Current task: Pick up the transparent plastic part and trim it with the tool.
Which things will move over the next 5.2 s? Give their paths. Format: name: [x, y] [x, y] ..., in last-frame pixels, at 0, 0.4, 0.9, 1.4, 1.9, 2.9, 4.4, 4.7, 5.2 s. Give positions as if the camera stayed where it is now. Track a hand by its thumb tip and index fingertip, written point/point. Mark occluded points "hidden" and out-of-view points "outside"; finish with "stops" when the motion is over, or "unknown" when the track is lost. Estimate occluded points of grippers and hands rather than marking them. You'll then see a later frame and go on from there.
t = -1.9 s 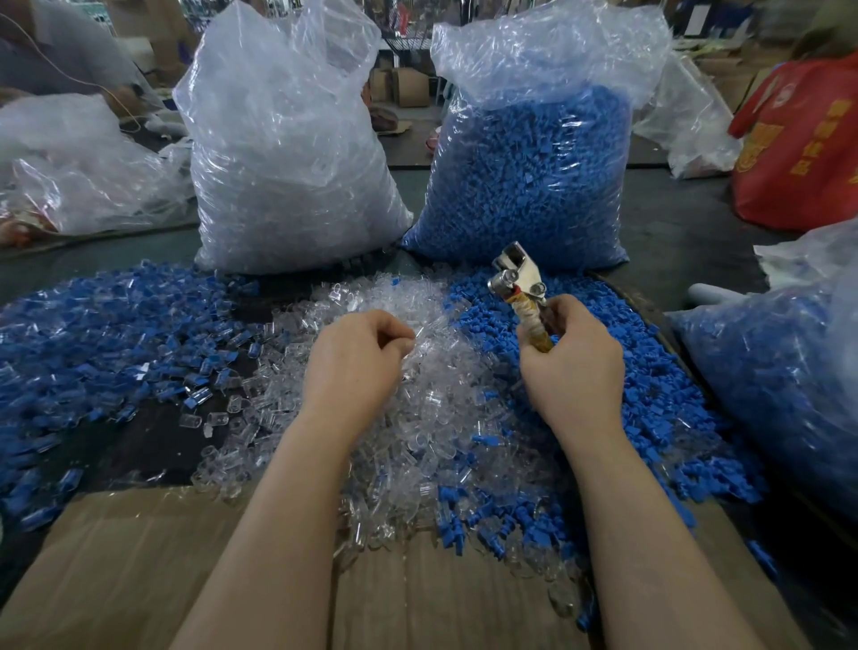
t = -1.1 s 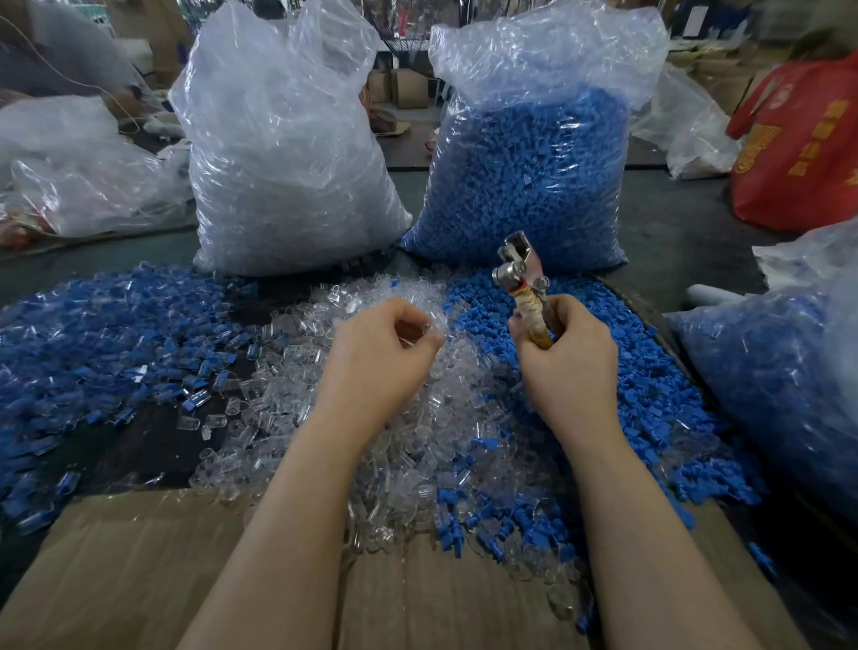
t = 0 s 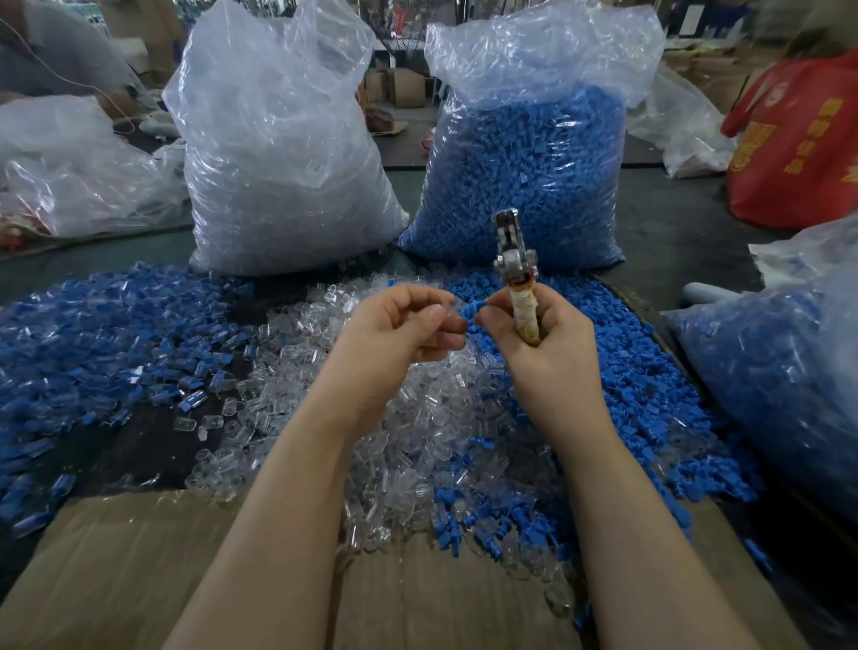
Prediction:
metal pliers with taped handle: [520, 281] [507, 285] [491, 292] [485, 294] [498, 291] [496, 289] [478, 324] [476, 324] [511, 323]
transparent plastic part: [448, 311] [456, 310] [455, 309] [452, 306] [445, 294] [459, 305] [443, 289] [442, 290] [300, 287]
left hand: [435, 314]/[451, 304] [442, 316]/[464, 305] [452, 324]/[454, 299] [450, 319]/[447, 295] [443, 303]/[443, 287] [459, 315]/[457, 291] [439, 296]/[429, 261] [438, 296]/[433, 255] [299, 288]/[308, 291]
right hand: [478, 306]/[488, 314] [471, 310]/[478, 317] [466, 315]/[471, 321] [461, 317]/[465, 324] [472, 313]/[480, 330] [467, 310]/[476, 327] [479, 351]/[478, 353] [482, 355]/[478, 350] [511, 338]/[530, 345]

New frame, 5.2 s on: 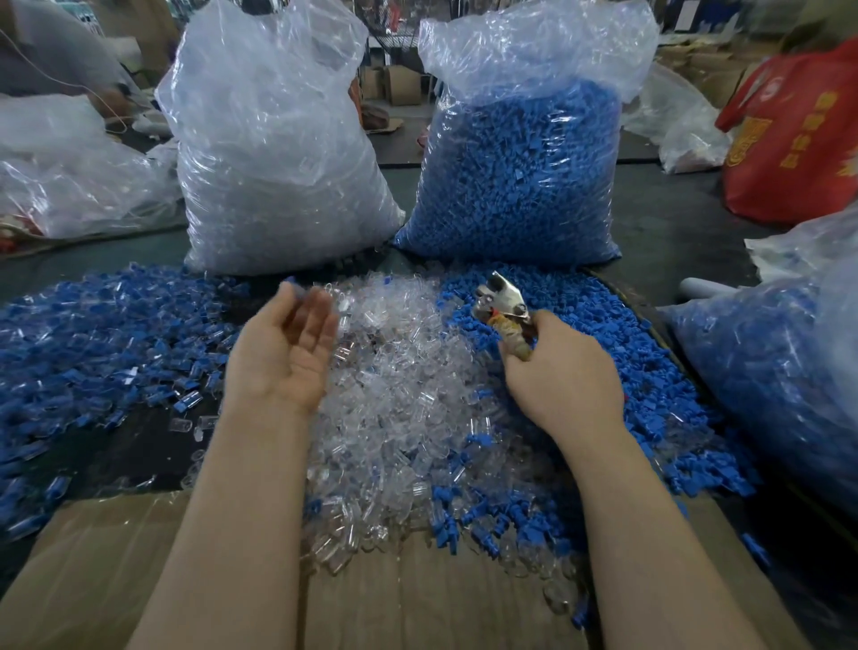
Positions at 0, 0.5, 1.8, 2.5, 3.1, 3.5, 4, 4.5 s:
metal pliers with taped handle: [507, 320] [522, 334] [515, 317] [497, 289] [499, 287] [491, 290] [491, 290] [485, 293]
left hand: [293, 287]/[302, 290] [201, 325]/[233, 308] [388, 350]/[397, 353] [443, 321]/[442, 303] [453, 333]/[454, 307] [461, 328]/[457, 305] [448, 317]/[445, 296] [451, 315]/[443, 290]
right hand: [507, 336]/[526, 342] [529, 353]/[547, 356] [526, 342]/[537, 342] [471, 315]/[470, 313] [466, 316]/[477, 302] [465, 317]/[469, 306] [465, 312]/[472, 315] [456, 315]/[462, 323]

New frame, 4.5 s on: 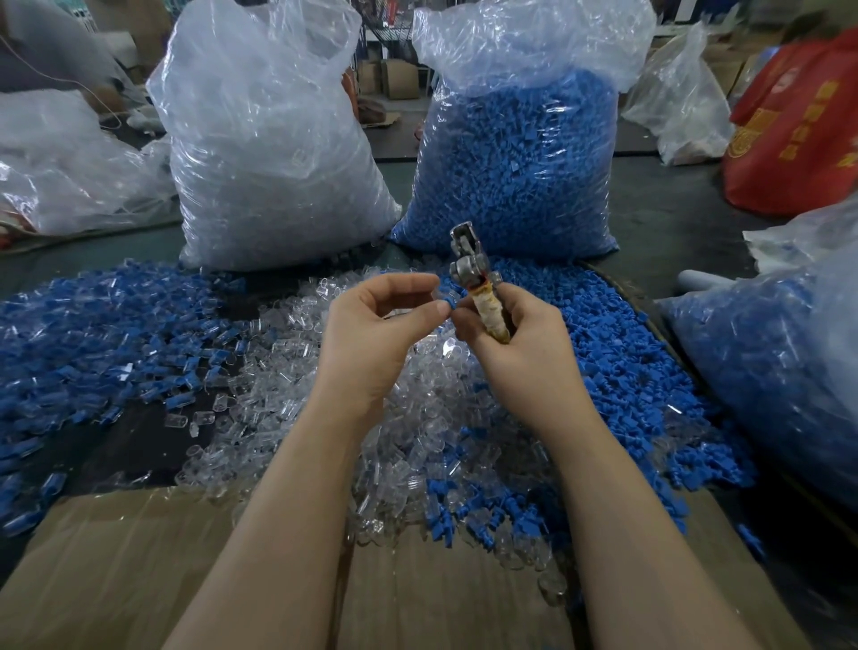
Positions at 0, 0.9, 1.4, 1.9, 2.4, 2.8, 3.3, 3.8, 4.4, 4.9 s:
metal pliers with taped handle: [481, 287] [466, 319] [465, 321] [476, 316] [522, 319] [522, 334] [518, 338] [521, 315] [506, 307] [509, 296]
transparent plastic part: [444, 298] [426, 285] [426, 286] [368, 276] hidden hidden hidden hidden hidden hidden
transparent plastic part: hidden hidden hidden hidden hidden hidden hidden [398, 353] [417, 305] hidden
left hand: [447, 309]/[439, 284] [426, 301]/[412, 268] [431, 299]/[416, 270] [367, 285]/[377, 277] [193, 330]/[211, 321] [303, 293]/[308, 287] [411, 361]/[403, 350] [401, 347]/[394, 351] [408, 319]/[414, 304] [437, 346]/[439, 316]
right hand: [452, 309]/[458, 317] [451, 347]/[460, 337] [478, 358]/[463, 346] [479, 346]/[493, 348] [531, 342]/[543, 344] [529, 353]/[546, 354] [532, 362]/[543, 358] [528, 333]/[546, 334] [512, 330]/[515, 321] [505, 321]/[514, 311]

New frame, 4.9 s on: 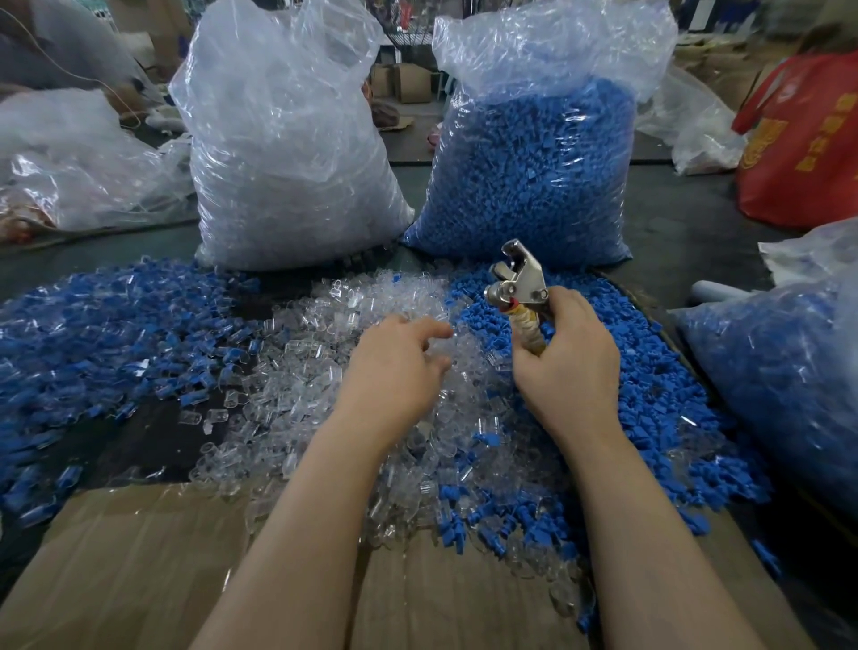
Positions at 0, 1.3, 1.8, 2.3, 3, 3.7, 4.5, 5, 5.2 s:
metal pliers with taped handle: [523, 303] [516, 296] [513, 295] [517, 295] [510, 298] [499, 317] [490, 332] [488, 330] [500, 323]
transparent plastic part: hidden [459, 314] [460, 317] [472, 312] [473, 307] [440, 287] [452, 297] [452, 301] [396, 282]
left hand: [449, 350]/[451, 321] [477, 324]/[450, 312] [470, 329]/[458, 314] [479, 323]/[474, 312] [474, 316]/[475, 303] [448, 304]/[438, 276] [450, 310]/[443, 268] [446, 312]/[454, 264] [394, 292]/[403, 282]
right hand: [518, 327]/[528, 318] [479, 310]/[490, 316] [480, 310]/[490, 314] [485, 311]/[493, 316] [482, 316]/[484, 311] [483, 344]/[484, 336] [497, 364]/[485, 353] [493, 362]/[483, 350] [505, 357]/[501, 347]

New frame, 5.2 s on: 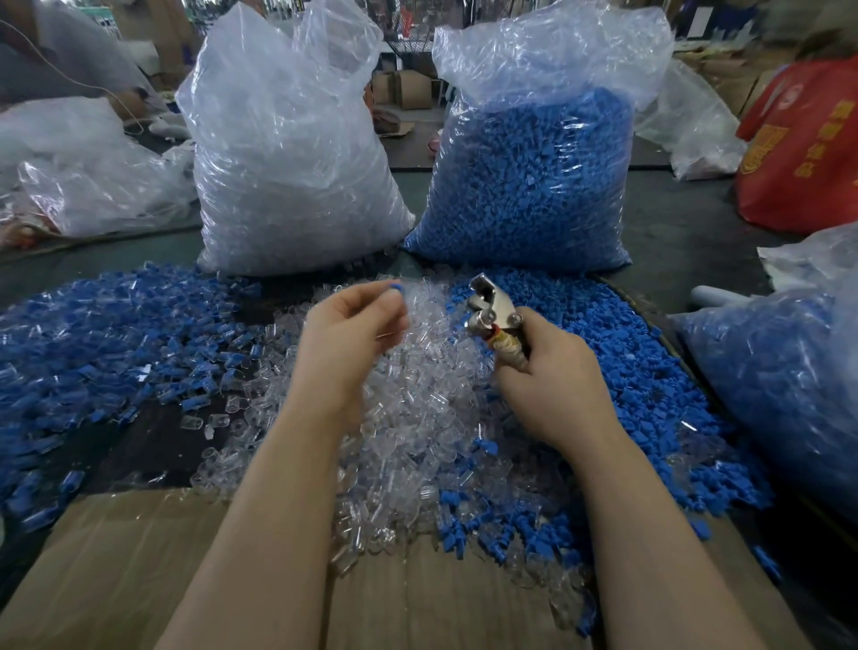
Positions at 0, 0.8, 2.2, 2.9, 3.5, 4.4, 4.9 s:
metal pliers with taped handle: [500, 328] [499, 332] [534, 343] [526, 299] [507, 290] [505, 280] [507, 277]
transparent plastic part: hidden hidden hidden [426, 333] [457, 314] [453, 307] [462, 313]
left hand: [395, 298]/[404, 288] [279, 288]/[293, 283] [415, 364]/[410, 338] [446, 336]/[430, 323] [464, 316]/[461, 315] [444, 313]/[451, 295] [462, 329]/[460, 315]
right hand: [506, 362]/[502, 352] [499, 361]/[506, 355] [553, 373]/[572, 365] [519, 335]/[527, 332] [497, 330]/[505, 330] [484, 320]/[486, 318] [476, 319]/[483, 309]

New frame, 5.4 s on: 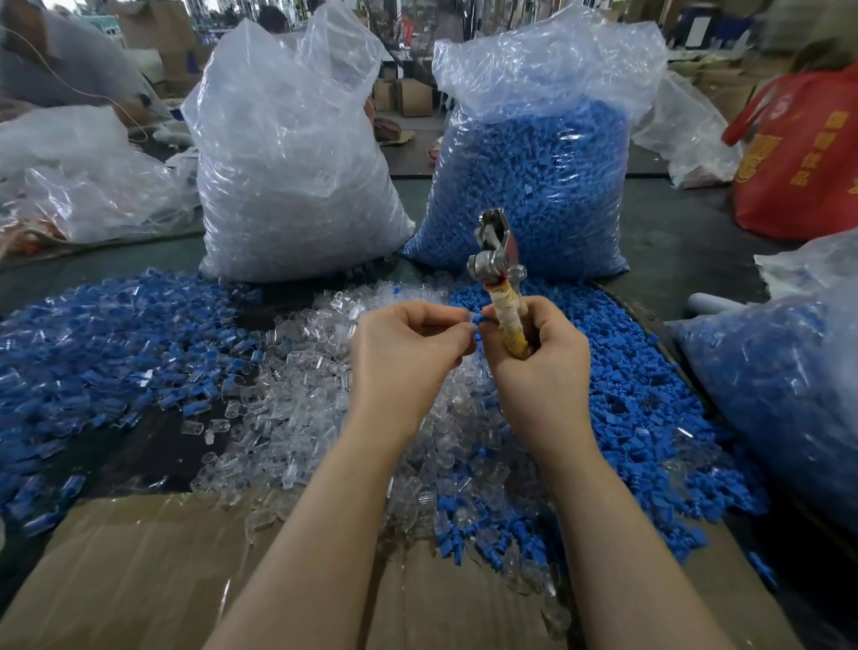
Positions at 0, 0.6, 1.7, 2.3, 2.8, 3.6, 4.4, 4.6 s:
metal pliers with taped handle: [501, 285] [497, 286] [511, 282] [509, 282] [524, 279] [492, 287] [499, 284] [489, 288]
left hand: [466, 331]/[470, 321] [467, 325]/[468, 318] [467, 321]/[469, 314] [466, 322]/[468, 314] [473, 333]/[474, 302] [462, 327]/[469, 300] [453, 319]/[455, 305] [457, 325]/[463, 309]

